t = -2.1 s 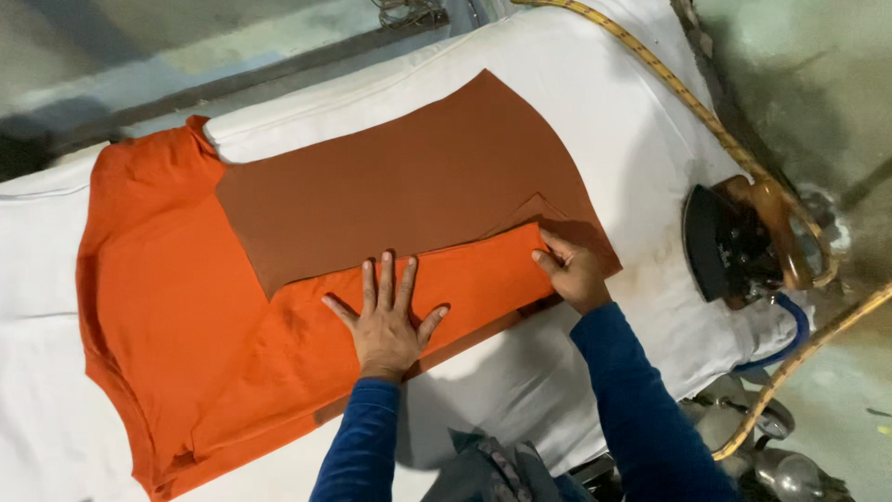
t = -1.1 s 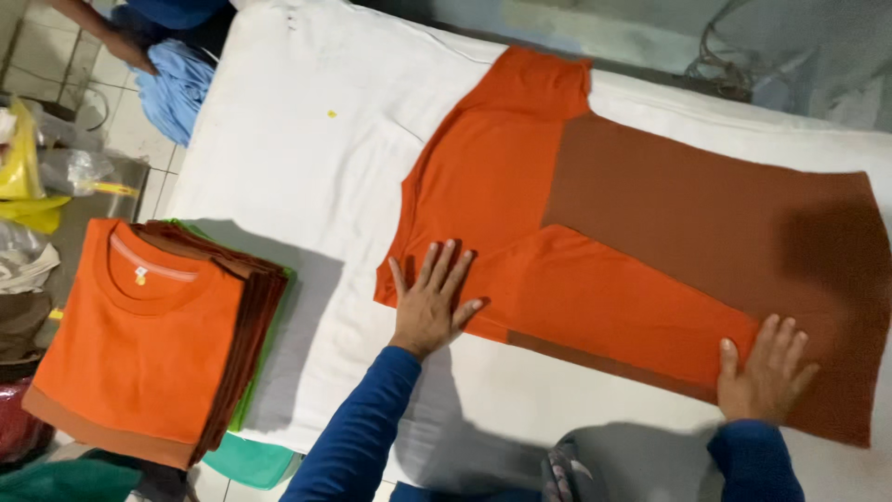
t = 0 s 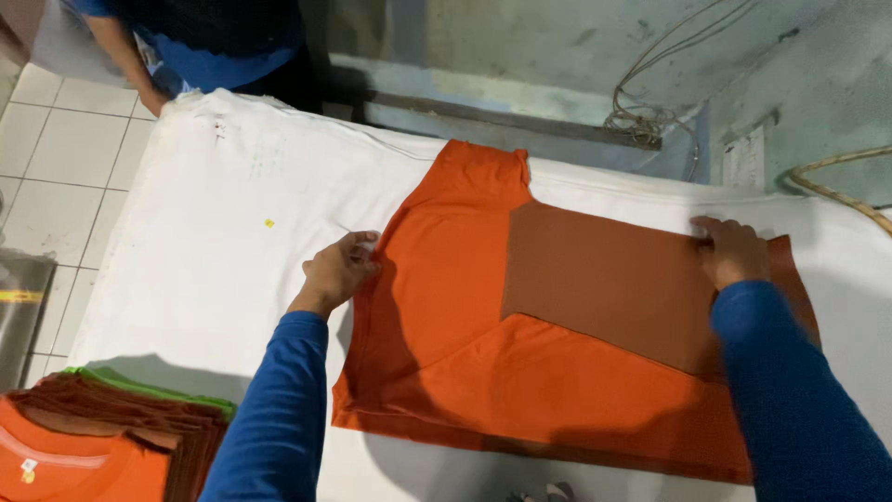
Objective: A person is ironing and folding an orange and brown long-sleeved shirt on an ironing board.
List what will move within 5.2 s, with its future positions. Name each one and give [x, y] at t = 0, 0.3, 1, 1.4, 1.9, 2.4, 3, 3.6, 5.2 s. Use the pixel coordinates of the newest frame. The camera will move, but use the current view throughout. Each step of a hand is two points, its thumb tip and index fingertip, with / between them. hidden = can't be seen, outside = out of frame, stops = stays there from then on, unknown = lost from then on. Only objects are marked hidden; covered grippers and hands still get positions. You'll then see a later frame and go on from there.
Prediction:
orange and brown long-sleeved shirt: [564, 328] [564, 330] [545, 360] [546, 375] [564, 380] [579, 372] [580, 365] [584, 379] [595, 481]
left hand: [374, 275]/[379, 250] [369, 274]/[379, 263] [367, 275]/[375, 270] [356, 278]/[371, 277] [445, 325]/[422, 278] [543, 405]/[519, 345] [561, 380]/[539, 323] [430, 303]/[392, 270] outside
right hand: [710, 257]/[697, 232] [762, 336]/[745, 316] [555, 231]/[567, 216] [524, 446]/[537, 446] [462, 480]/[443, 461] [784, 450]/[784, 425] [826, 362]/[818, 363] [774, 365]/[813, 342] outside

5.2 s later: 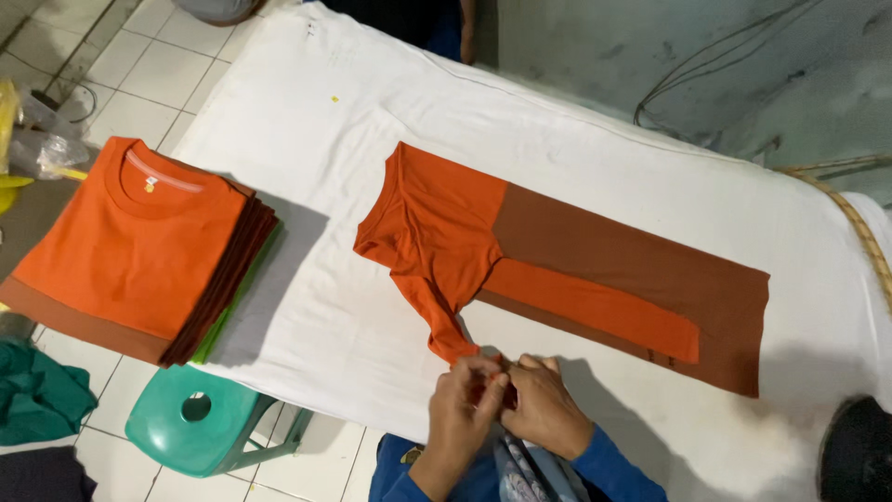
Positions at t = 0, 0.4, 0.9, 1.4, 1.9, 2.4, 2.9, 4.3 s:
orange and brown long-sleeved shirt: [557, 272] [550, 255] [559, 256] [557, 251] [558, 251] [560, 243] [565, 252] [563, 256]
left hand: [503, 386]/[497, 377] [411, 196]/[427, 183] [401, 188]/[414, 182] [411, 188]/[411, 185] [418, 185]/[415, 179] [550, 263]/[535, 216] [555, 278]/[542, 226] [423, 183]/[411, 178]
right hand: [503, 404]/[510, 407] [524, 368]/[521, 363] unknown

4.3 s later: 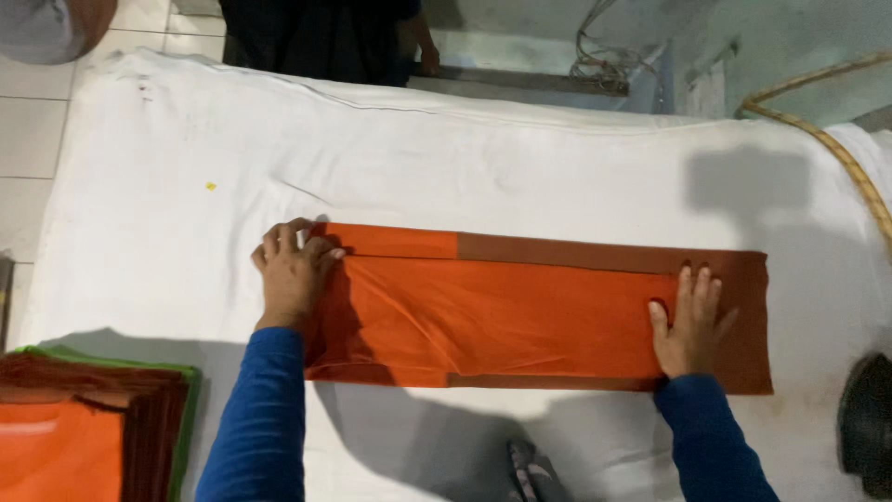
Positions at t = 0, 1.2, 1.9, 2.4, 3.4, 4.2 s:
orange and brown long-sleeved shirt: [530, 310] [525, 312] [523, 312] [663, 320] [546, 318] [510, 314]
black steam iron with wooden handle: [867, 416] [867, 416] [867, 416] [867, 416] hidden [400, 283]
left hand: [344, 262]/[329, 257] [385, 265]/[360, 240] [527, 327]/[484, 281] [697, 391]/[724, 376] [367, 267]/[355, 255] [317, 257]/[323, 256]
right hand: [654, 310]/[687, 276] [456, 401]/[440, 389] [663, 316]/[683, 283] [769, 391]/[769, 367] unknown

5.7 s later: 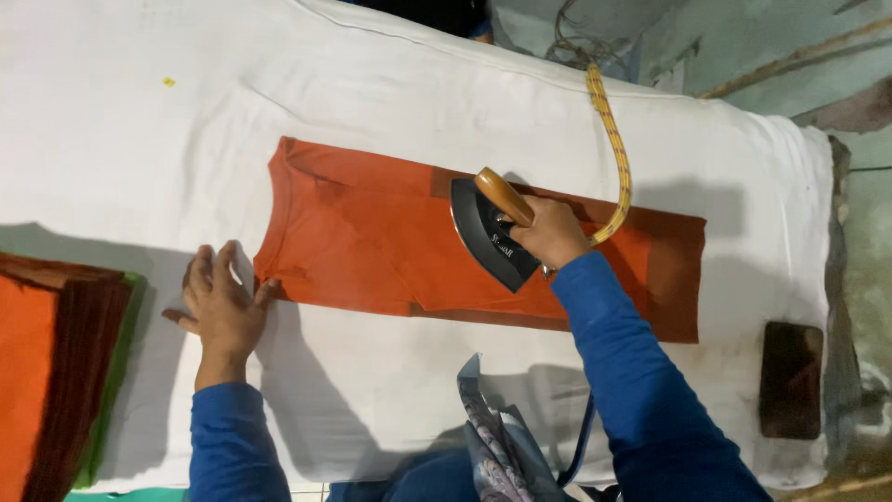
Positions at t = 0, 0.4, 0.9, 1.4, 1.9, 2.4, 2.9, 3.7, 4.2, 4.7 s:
orange and brown long-sleeved shirt: [474, 244] [483, 248] [488, 246] [486, 249] [508, 227] [507, 247] [499, 254] [456, 235] [449, 241] [450, 243]
black steam iron with wooden handle: [498, 230] [513, 307] [598, 277] [649, 269] [758, 340] [802, 369] [793, 374] stops
left hand: [278, 294]/[231, 253] [437, 279]/[410, 242] [446, 280]/[411, 240] [539, 310]/[529, 261] [601, 313]/[596, 261] [642, 335]/[645, 283] [649, 326]/[638, 279] [535, 185]/[530, 201] [541, 264]/[533, 222] [540, 243]/[519, 198]
right hand: [515, 240]/[509, 223] [544, 321]/[535, 301] [633, 299]/[624, 286] [693, 281]/[685, 266] [801, 345]/[846, 323] [837, 353]/[887, 346] [669, 281]/[685, 277] [565, 247]/[579, 212] [558, 225]/[573, 198] [598, 318]/[614, 290]

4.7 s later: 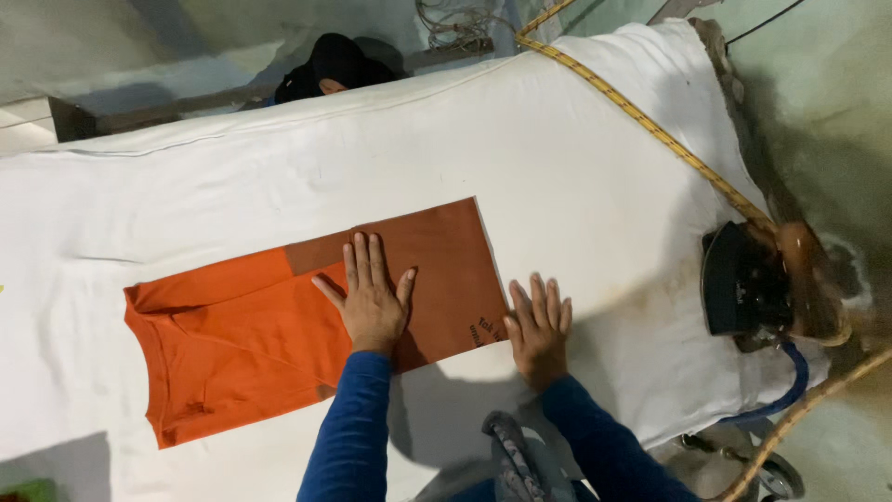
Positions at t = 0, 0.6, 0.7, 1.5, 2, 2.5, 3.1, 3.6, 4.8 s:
orange and brown long-sleeved shirt: [318, 321] [317, 324] [302, 334] [216, 353] [206, 359] [209, 364] [307, 382] [487, 327] [476, 322]
left hand: [413, 278]/[374, 243] [480, 347]/[455, 302] [449, 341]/[432, 298] [158, 445]/[144, 437] [144, 460]/[153, 458] [156, 453]/[132, 449] [154, 409]/[136, 367] [386, 278]/[398, 256] [401, 268]/[392, 264]
right hand: [507, 323]/[511, 289] [473, 335]/[482, 335] [457, 328]/[463, 335] [270, 386]/[248, 349] [240, 303]/[234, 274] [134, 313]/[139, 306] [440, 373]/[435, 359] [443, 438]/[428, 414] [530, 352]/[545, 315]

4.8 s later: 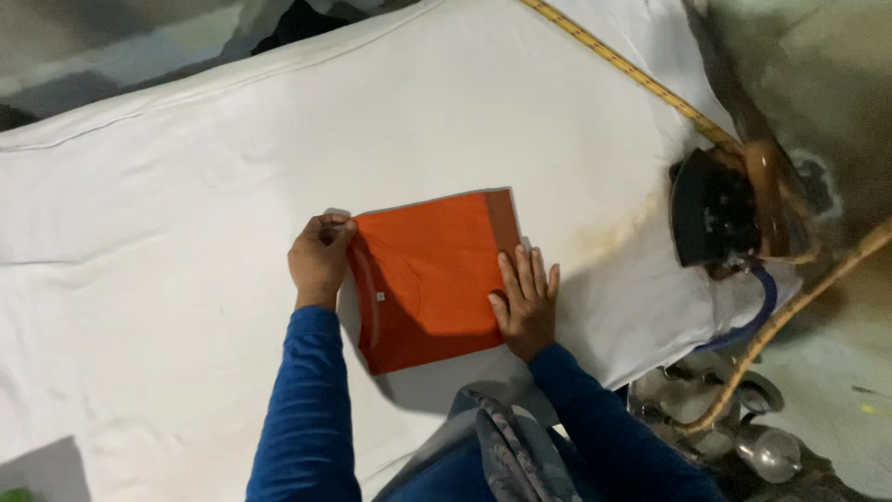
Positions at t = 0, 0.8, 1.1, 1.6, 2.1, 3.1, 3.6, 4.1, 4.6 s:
orange and brown long-sleeved shirt: [435, 279] [447, 273] [440, 271] [422, 290] [423, 313] [432, 281] [443, 281] [429, 279] [439, 276]
black steam iron with wooden handle: [725, 206] [713, 206] [721, 203] [492, 246] [395, 240] [490, 269] [623, 254] [710, 214] [712, 206]
left hand: [353, 232]/[344, 229] [386, 324]/[349, 303] [370, 358]/[366, 352] [371, 354]/[368, 359] [357, 359]/[359, 357] [388, 317]/[377, 281] [382, 327]/[363, 340] [369, 345]/[343, 328] [383, 368]/[365, 357]
right hand: [491, 303]/[503, 265] [733, 212]/[778, 174] [738, 211]/[749, 226] [498, 264]/[494, 227] [391, 260]/[396, 252] [515, 298]/[510, 279] [669, 276]/[665, 248] [783, 169]/[751, 203] [774, 154]/[784, 149]

